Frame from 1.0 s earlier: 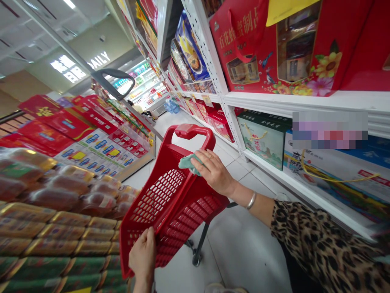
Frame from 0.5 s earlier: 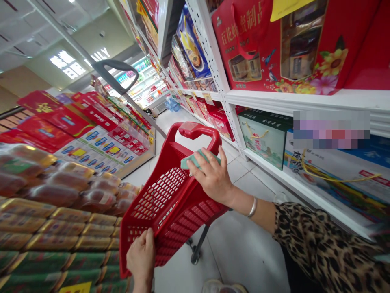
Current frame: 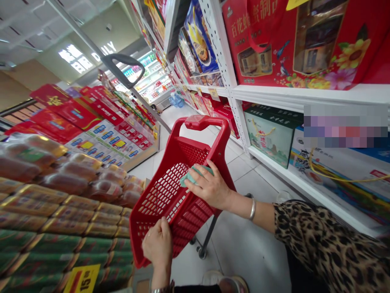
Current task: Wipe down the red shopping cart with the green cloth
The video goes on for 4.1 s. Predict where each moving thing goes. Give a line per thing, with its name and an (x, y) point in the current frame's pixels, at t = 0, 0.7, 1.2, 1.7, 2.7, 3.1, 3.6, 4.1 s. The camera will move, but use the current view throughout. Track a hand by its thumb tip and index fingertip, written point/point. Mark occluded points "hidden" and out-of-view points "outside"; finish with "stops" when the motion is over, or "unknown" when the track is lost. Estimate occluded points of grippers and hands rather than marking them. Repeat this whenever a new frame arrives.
red shopping cart: (182, 191) (190, 180) (195, 171) (203, 169) (208, 175) (201, 182) (188, 189) (182, 214)
green cloth: (194, 176) (202, 170) (207, 162) (217, 152) (231, 203) (242, 187) (234, 193) (238, 169)
left hand: (161, 219)/(166, 227) (167, 210)/(161, 203) (157, 207)/(158, 200) unknown
right hand: (191, 186)/(185, 182) (209, 170)/(198, 170) (212, 164)/(203, 162) (222, 155)/(213, 151) (242, 209)/(226, 204) (252, 190)/(238, 186) (238, 194)/(229, 189) (247, 170)/(237, 166)

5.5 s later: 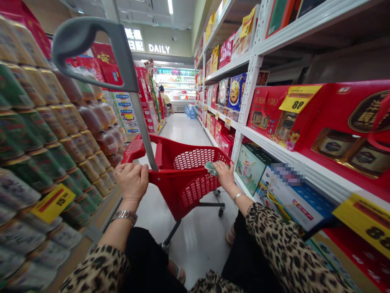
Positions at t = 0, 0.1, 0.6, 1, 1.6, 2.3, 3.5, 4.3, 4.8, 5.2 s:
red shopping cart: (186, 173) (186, 173) (184, 174) (186, 174) (192, 179) (195, 189) (200, 184) (200, 182) (194, 175) (192, 176)
green cloth: (211, 168) (214, 168) (178, 174) (166, 184) (153, 144) (155, 154) (102, 84) (166, 158) (185, 174) (214, 172)
left hand: (146, 166)/(144, 175) (147, 165)/(145, 175) (147, 166)/(148, 176) (145, 167)/(148, 178) (153, 171)/(158, 178) (155, 171)/(160, 179) (157, 172)/(161, 179) (157, 171)/(162, 177) (154, 170)/(156, 178) (154, 168)/(155, 177)
right hand: (219, 170)/(211, 164) (221, 170)/(214, 164) (187, 176)/(177, 169) (165, 192)/(156, 188) (152, 157)/(135, 154) (158, 160)/(147, 158) (108, 102)/(89, 93) (164, 169)/(156, 166) (190, 179)/(183, 176) (221, 176)/(213, 173)

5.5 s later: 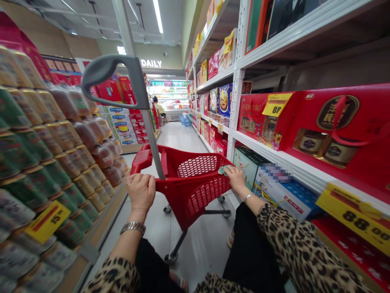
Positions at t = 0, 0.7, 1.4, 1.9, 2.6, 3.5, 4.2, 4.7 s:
red shopping cart: (186, 181) (190, 179) (190, 178) (193, 179) (187, 179) (185, 176) (182, 176) (182, 171)
green cloth: (224, 170) (168, 190) (181, 215) (164, 182) (190, 177) (201, 174) (208, 171) (209, 173)
left hand: (152, 176)/(153, 184) (151, 179)/(154, 186) (151, 179)/(154, 185) (152, 181)/(154, 187) (150, 178)/(153, 184) (148, 175)/(147, 182) (141, 169)/(138, 175) (140, 160)/(133, 156)
right hand: (230, 175)/(222, 170) (167, 203)/(157, 203) (178, 229)/(173, 230) (167, 194)/(155, 191) (195, 183)/(185, 178) (204, 179)/(198, 173) (213, 174)/(207, 170) (208, 177)/(209, 171)

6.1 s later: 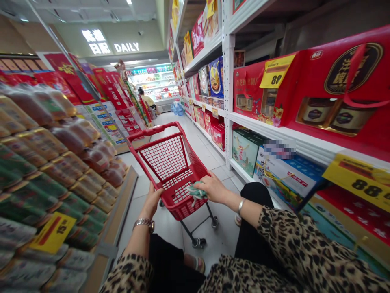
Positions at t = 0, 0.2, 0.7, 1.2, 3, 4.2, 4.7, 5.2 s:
red shopping cart: (174, 173) (179, 174) (186, 172) (189, 171) (186, 171) (176, 173) (179, 166) (182, 159)
green cloth: (196, 192) (198, 195) (208, 194) (209, 192) (198, 202) (196, 169) (201, 146) (195, 153)
left hand: (164, 189)/(161, 176) (168, 191)/(161, 186) (176, 198)/(174, 192) (177, 194)/(174, 192) (167, 194)/(167, 193) (155, 193)/(142, 191) unknown
right hand: (203, 193)/(194, 189) (203, 195)/(195, 192) (213, 198)/(202, 194) (215, 197)/(204, 193) (201, 205)/(193, 202) (197, 172)/(191, 171) (205, 149)/(197, 145) (197, 157)/(191, 153)

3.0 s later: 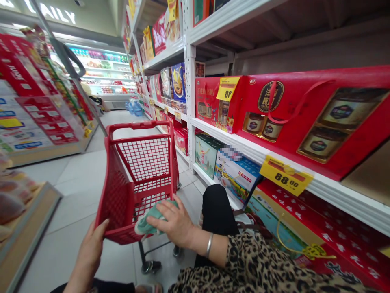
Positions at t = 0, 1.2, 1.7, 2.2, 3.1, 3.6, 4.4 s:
red shopping cart: (139, 183) (126, 187) (131, 178) (136, 169) (136, 169) (138, 167) (141, 164)
green cloth: (152, 220) (152, 180) (160, 152) (153, 161) (166, 157) (157, 166) (140, 191)
left hand: (107, 219)/(107, 217) (86, 222)/(61, 223) unknown
right hand: (156, 223)/(146, 221) (153, 183)/(145, 183) (165, 157)/(155, 152) (155, 165)/(147, 162) (168, 159)/(163, 154) (160, 169)/(153, 167) (142, 198)/(136, 199)

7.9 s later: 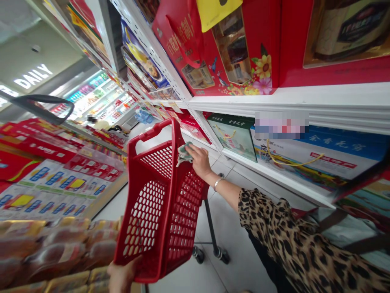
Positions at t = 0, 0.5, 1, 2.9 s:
red shopping cart: hidden (168, 202) (175, 193) hidden
green cloth: (185, 153) (174, 180) (175, 201) (172, 200)
right hand: (193, 157)/(184, 151) (177, 185)/(167, 189) (179, 206)/(170, 212) (167, 221)/(171, 220)

